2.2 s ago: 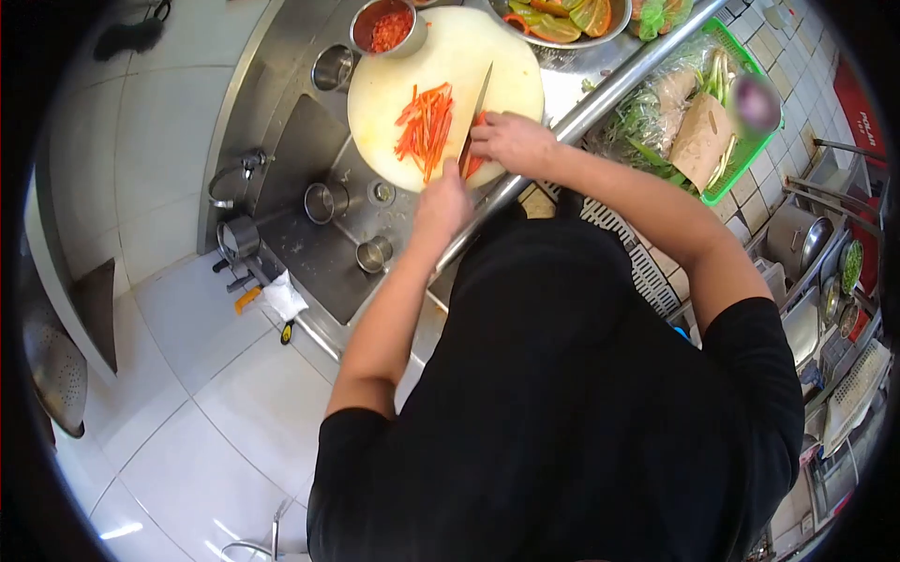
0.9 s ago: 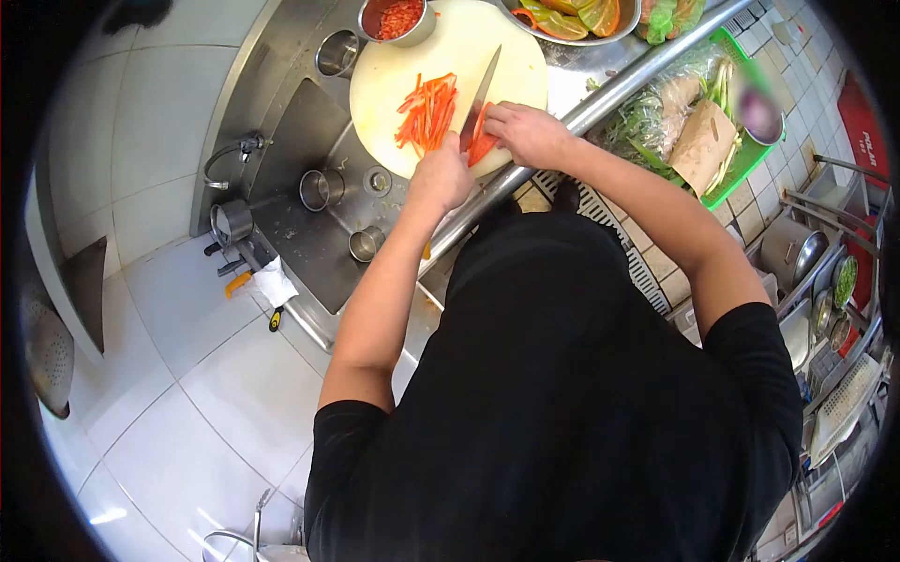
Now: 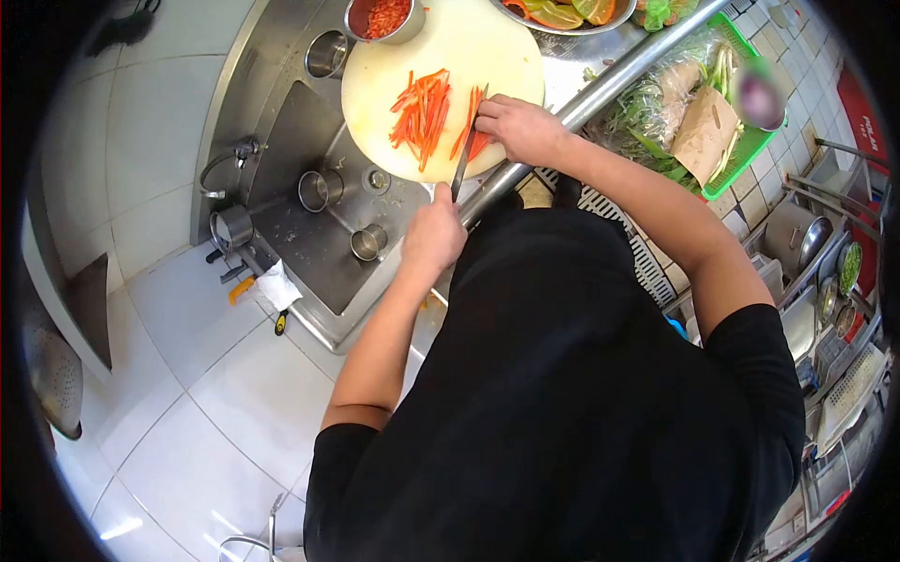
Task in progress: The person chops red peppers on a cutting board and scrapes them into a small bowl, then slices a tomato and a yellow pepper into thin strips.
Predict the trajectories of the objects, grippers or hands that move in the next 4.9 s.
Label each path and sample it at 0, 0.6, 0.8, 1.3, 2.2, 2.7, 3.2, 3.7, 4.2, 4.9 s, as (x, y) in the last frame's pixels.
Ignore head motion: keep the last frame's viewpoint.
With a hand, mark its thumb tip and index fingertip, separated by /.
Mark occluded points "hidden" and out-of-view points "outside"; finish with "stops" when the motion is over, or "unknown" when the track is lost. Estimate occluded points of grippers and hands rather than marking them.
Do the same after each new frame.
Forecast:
chef's knife with yellow-orange handle: (464, 157) (469, 148) (473, 125) (473, 149) (479, 138) (489, 114) (487, 143) (488, 119) (435, 122) (451, 125)
red pepper piece: (480, 135) (482, 134) (484, 132) (485, 136) (489, 134) (492, 133) (491, 122) (479, 107) hidden hidden
left hand: (459, 204)/(449, 194) (462, 210)/(451, 200) (464, 176)/(454, 164) (471, 197)/(458, 190) (477, 186)/(463, 177) (486, 166)/(471, 158) (486, 193)/(471, 186) (489, 166)/(476, 163) (435, 184)/(418, 165) (437, 191)/(418, 169)
right hand: (498, 140)/(485, 127) (504, 134)/(484, 127) (508, 132)/(489, 125) (501, 132)/(495, 130) (503, 133)/(500, 129) (502, 133)/(501, 128) (502, 138)/(502, 132) (502, 133)/(506, 127) (451, 109)/(459, 105) (529, 11)/(541, 1)

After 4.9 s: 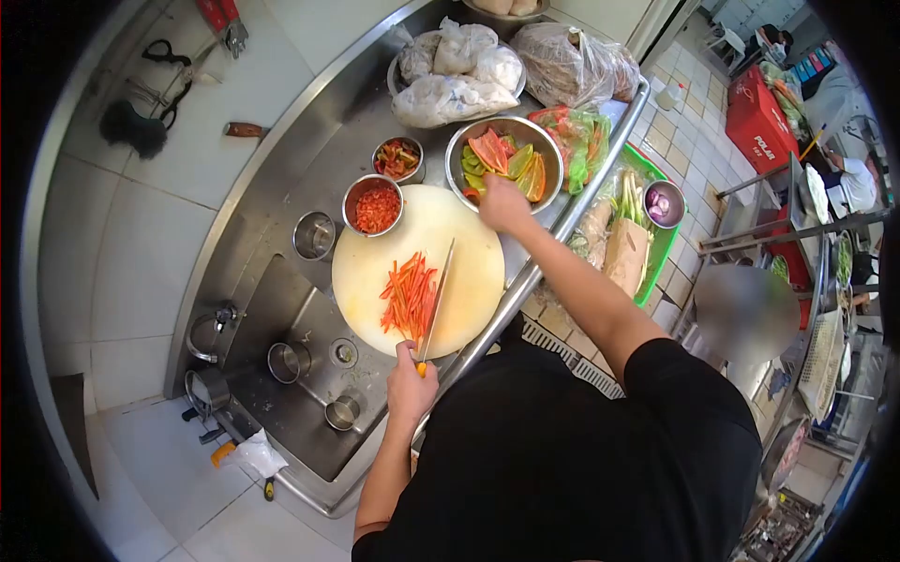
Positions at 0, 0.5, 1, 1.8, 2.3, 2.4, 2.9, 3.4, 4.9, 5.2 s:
yellow-green pepper piece: (492, 187) (505, 189) (477, 301) (468, 317) (466, 311) (463, 316) (452, 323) (452, 324) (458, 326) (459, 327)
left hand: (432, 366)/(413, 349) (447, 348)/(437, 344) (439, 342)/(429, 336) (437, 341)/(430, 326) (438, 335)/(431, 312) (434, 344)/(425, 338) (439, 361)/(431, 352) (440, 366)/(432, 355) (450, 347)/(437, 343) (454, 348)/(442, 339)
right hand: (483, 199)/(490, 187) (514, 189)/(506, 184) (487, 309)/(477, 304) (470, 337)/(466, 325) (478, 324)/(465, 317) (483, 323)/(466, 317) (473, 324)/(456, 319) (470, 321)/(456, 320) stops

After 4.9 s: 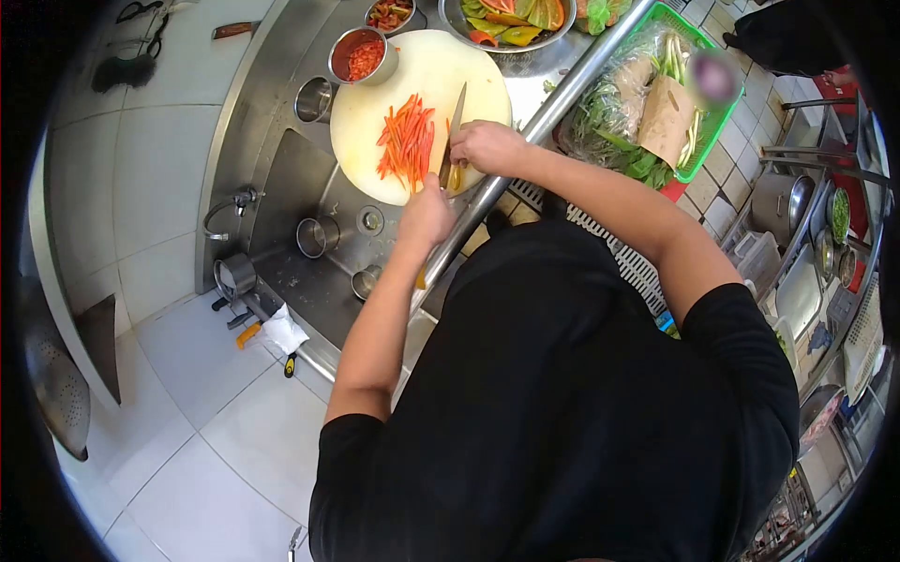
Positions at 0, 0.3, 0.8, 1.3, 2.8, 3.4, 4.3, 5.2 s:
yellow-green pepper piece: (457, 169) (458, 170) (463, 168) (460, 158) (461, 157) (456, 160) (466, 155) (472, 149)
left hand: (448, 192)/(436, 189) (455, 194)/(443, 185) (441, 206)/(430, 193) (433, 204)/(423, 187) (442, 196)/(441, 175) (444, 184)/(436, 179) (452, 194)/(445, 189) (465, 191)/(452, 188)
right hand: (470, 166)/(464, 167) (465, 165)/(459, 164) (474, 170)/(469, 167) (471, 162)/(469, 159) (837, 422)/(845, 420) (472, 170)/(464, 157) (479, 143)/(471, 141) (486, 136)/(481, 136)

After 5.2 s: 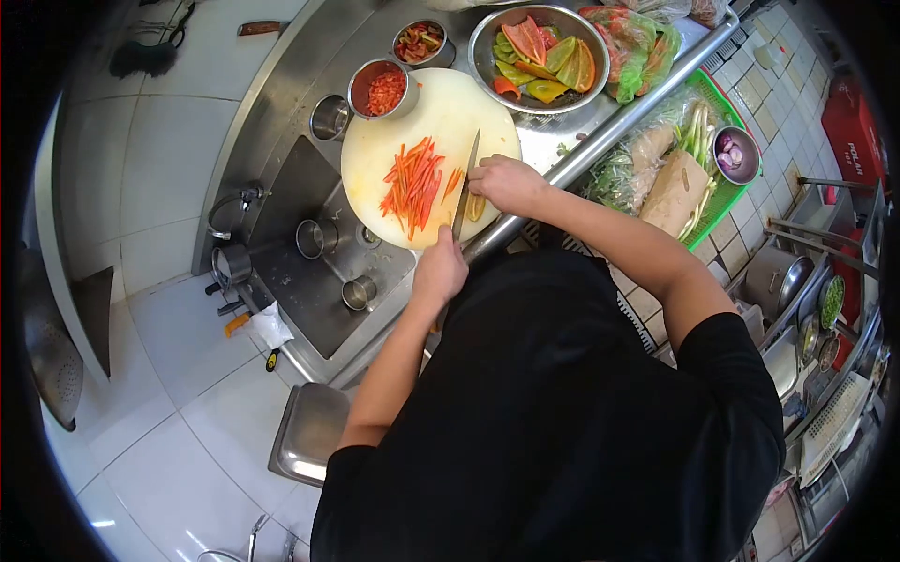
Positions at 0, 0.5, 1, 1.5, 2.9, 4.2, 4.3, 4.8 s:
chef's knife with yellow-orange handle: (464, 195) (425, 191) (453, 189) (455, 189) (455, 204) (460, 180) (459, 200) (459, 213)
left hand: (460, 245)/(449, 239) (425, 234)/(415, 231) (453, 237)/(441, 236) (455, 240)/(444, 227) (454, 252)/(443, 250) (461, 235)/(448, 230) (457, 249)/(446, 243) (459, 268)/(445, 262)
right hand: (490, 195)/(485, 194) (485, 188)/(478, 186) (472, 193)/(470, 186) (469, 194)/(469, 188) (472, 185)/(472, 182) (475, 198)/(473, 191) stops

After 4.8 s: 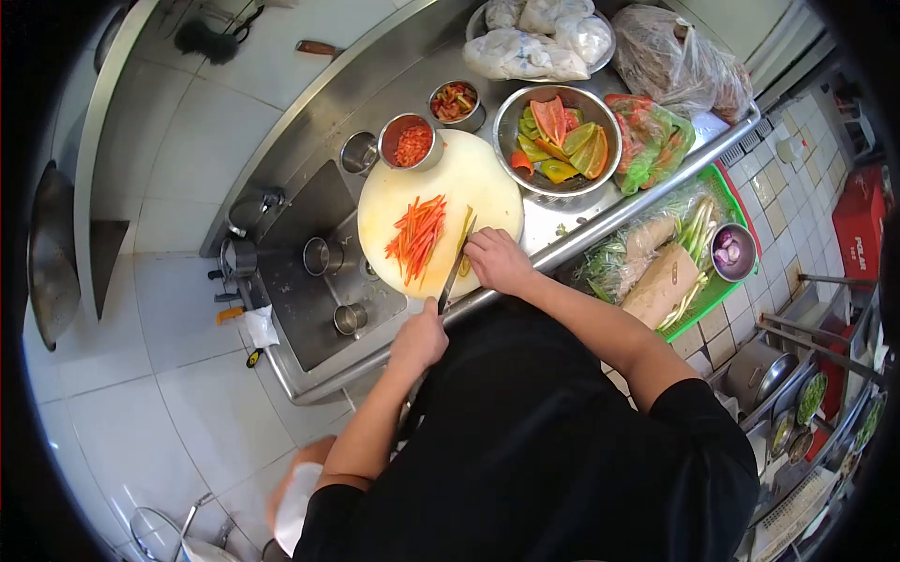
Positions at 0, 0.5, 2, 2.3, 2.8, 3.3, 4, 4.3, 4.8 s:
chef's knife with yellow-orange handle: (454, 271) (461, 261) (464, 256) (467, 246) (452, 260) (439, 272) (449, 265) (448, 264) (424, 234)
yellow-green pepper piece: (465, 261) (468, 262) (468, 264) (468, 264) (450, 282) (450, 276) (451, 265) (453, 259) (443, 235)
left hand: (442, 321)/(432, 312) (454, 308)/(444, 300) (456, 300)/(445, 294) (460, 290)/(449, 284) (436, 299)/(431, 288) (416, 307)/(416, 292) (423, 298)/(422, 288) (425, 298)/(421, 288) (409, 281)/(403, 271)
right hand: (475, 261)/(472, 254) (479, 264)/(475, 257) (477, 263)/(477, 259) (477, 270)/(474, 259) (450, 289)/(453, 283) (442, 285)/(444, 280) (447, 286)/(449, 281) (447, 285)/(451, 280) (446, 259)/(451, 251)

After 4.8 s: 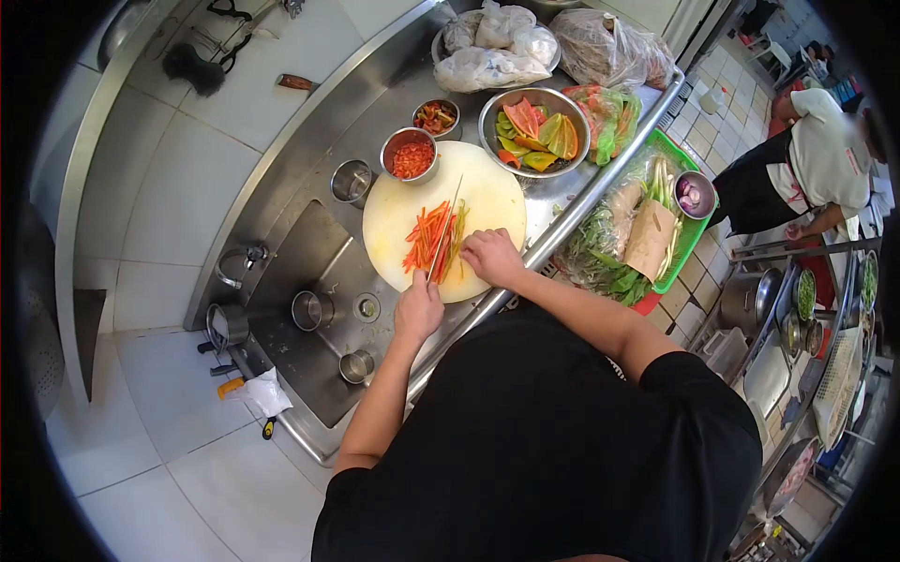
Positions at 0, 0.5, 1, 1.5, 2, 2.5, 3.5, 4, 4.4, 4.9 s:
chef's knife with yellow-orange handle: (442, 237) (434, 266) (471, 269) (476, 266) (444, 255) (448, 251) stops
broad red pepper piece: (523, 118) (523, 118) (522, 115) (523, 117) (482, 243) (494, 242) (491, 278) (498, 252) (514, 240) (498, 247)
left hand: (437, 286)/(427, 280) (426, 306)/(407, 288) (454, 317)/(449, 301) (453, 306)/(449, 299) (434, 297)/(428, 295) (438, 293)/(431, 286) stops
right hand: (466, 257)/(468, 249) (440, 243)/(449, 235) (517, 144)/(525, 115) (518, 128)/(526, 125) (484, 287)/(487, 259) (502, 271)/(491, 253) (496, 278)/(496, 254) (509, 256)/(515, 243) (524, 244)/(528, 235) (512, 257)/(510, 245)

